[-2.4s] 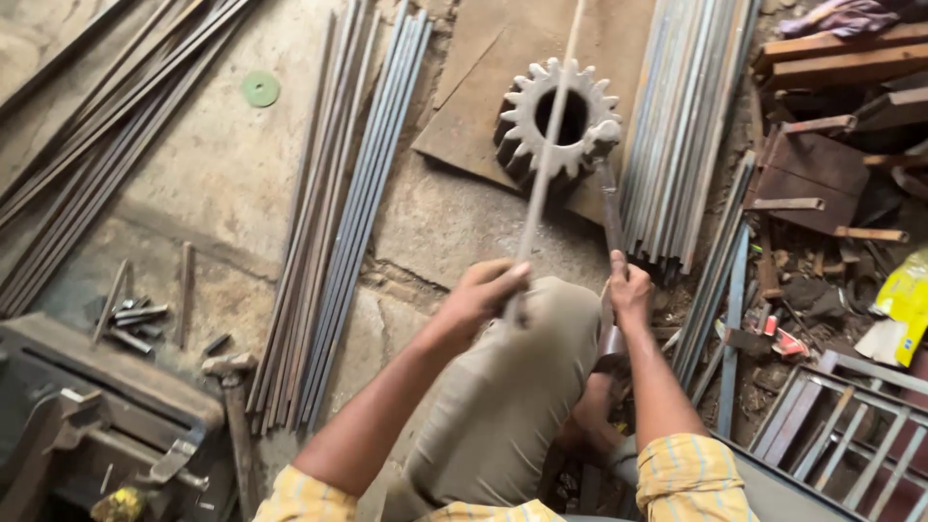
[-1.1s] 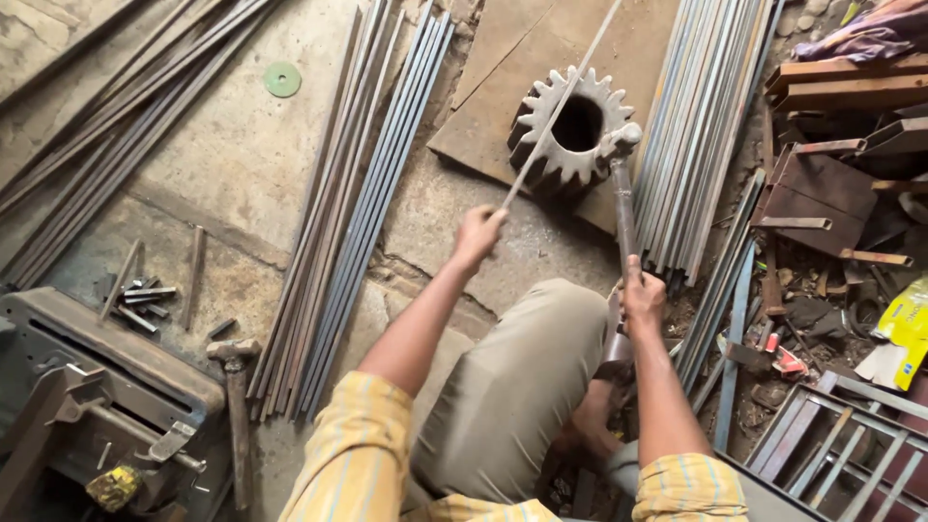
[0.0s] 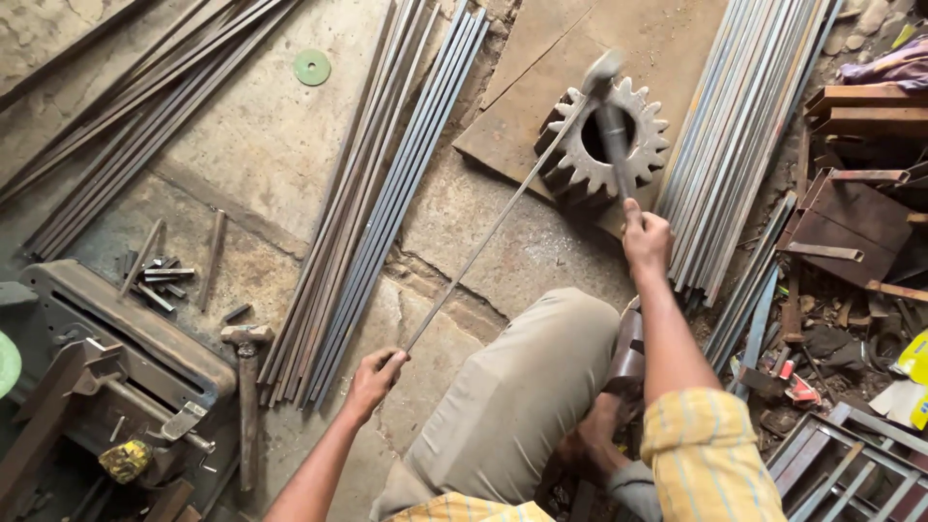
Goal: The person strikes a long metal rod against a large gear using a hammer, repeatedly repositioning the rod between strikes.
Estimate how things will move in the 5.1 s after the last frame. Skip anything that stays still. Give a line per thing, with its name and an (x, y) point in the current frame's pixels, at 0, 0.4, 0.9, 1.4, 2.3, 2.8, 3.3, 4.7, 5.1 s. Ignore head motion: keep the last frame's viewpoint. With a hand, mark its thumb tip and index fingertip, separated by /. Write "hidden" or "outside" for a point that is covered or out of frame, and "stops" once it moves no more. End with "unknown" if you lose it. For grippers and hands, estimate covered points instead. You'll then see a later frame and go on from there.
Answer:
long thin metal rod: (490, 235) (481, 239) (537, 160) (606, 110) (572, 128) (569, 135) (564, 136) (569, 124) (573, 122)
steel-handled hammer: (619, 160) (641, 106) (617, 222) (606, 223) (610, 253) (611, 253) (609, 251) (608, 251) (613, 257)
left hand: (404, 355)/(408, 362) (387, 374)/(391, 380) (445, 278)/(437, 278) (492, 247)/(491, 250) (435, 284)/(437, 267) (434, 287)/(439, 274) (428, 283)/(431, 273) (428, 283)/(422, 269) (449, 276)/(436, 263)
right hand: (626, 195)/(627, 226) (642, 188)/(634, 195) (620, 264)/(607, 287) (587, 293)/(578, 298) (614, 261)/(611, 247) (621, 264)/(614, 251) stops

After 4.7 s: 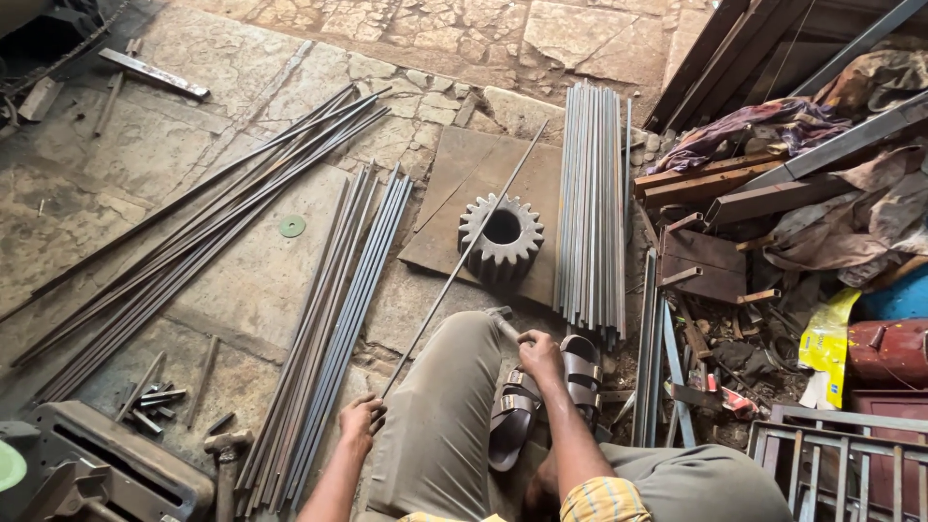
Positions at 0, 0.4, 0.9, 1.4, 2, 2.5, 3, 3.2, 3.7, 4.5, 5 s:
long thin metal rod: (464, 257) (467, 256) (474, 238) (473, 240) (472, 243) (471, 236) (528, 218) (536, 206) (528, 206) (549, 200) (518, 210)
steel-handled hammer: (513, 334) (521, 339) (520, 344) (520, 342) (519, 344) (518, 354) (554, 340) (617, 297) (668, 445) (702, 406) (598, 392)
left hand: (382, 396)/(377, 387) (399, 387)/(389, 382) (406, 365)/(403, 364) (412, 376)/(411, 360) (416, 381)/(410, 365) (422, 332)/(422, 336) (532, 242)/(544, 256) (543, 223)/(562, 239) (540, 214)/(552, 240) (576, 200)/(574, 229) (538, 234)/(541, 248)
right hand: (524, 343)/(518, 339) (527, 347)/(521, 338) (529, 355)/(524, 344) (529, 354)/(524, 344) (528, 356)/(524, 346) (523, 360)/(518, 351) (539, 364)/(545, 370) (556, 364)/(579, 359) (605, 404)/(631, 407) (644, 353)/(657, 346) (594, 351)/(603, 365)

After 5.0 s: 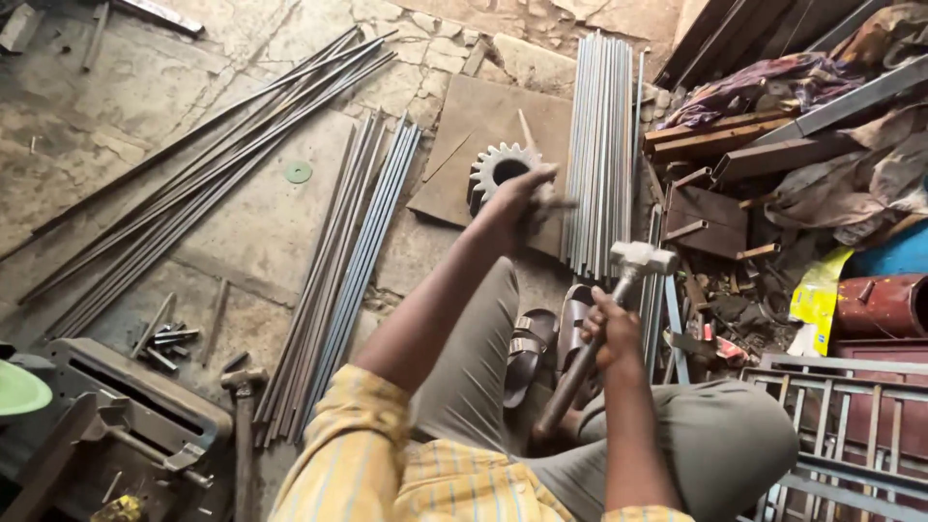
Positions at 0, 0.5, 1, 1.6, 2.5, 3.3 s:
long thin metal rod: (532, 145) (469, 180) stops
steel-handled hammer: (599, 331) (681, 340) (694, 369) (687, 364) stops
left hand: (552, 171)/(553, 186) (417, 273)/(412, 294) (423, 293)/(424, 310) stops
right hand: (597, 292)/(605, 306) (707, 294)/(704, 312) (725, 312)/(718, 329) (716, 311)/(709, 329) (712, 309)/(704, 325) (718, 307)/(715, 326)

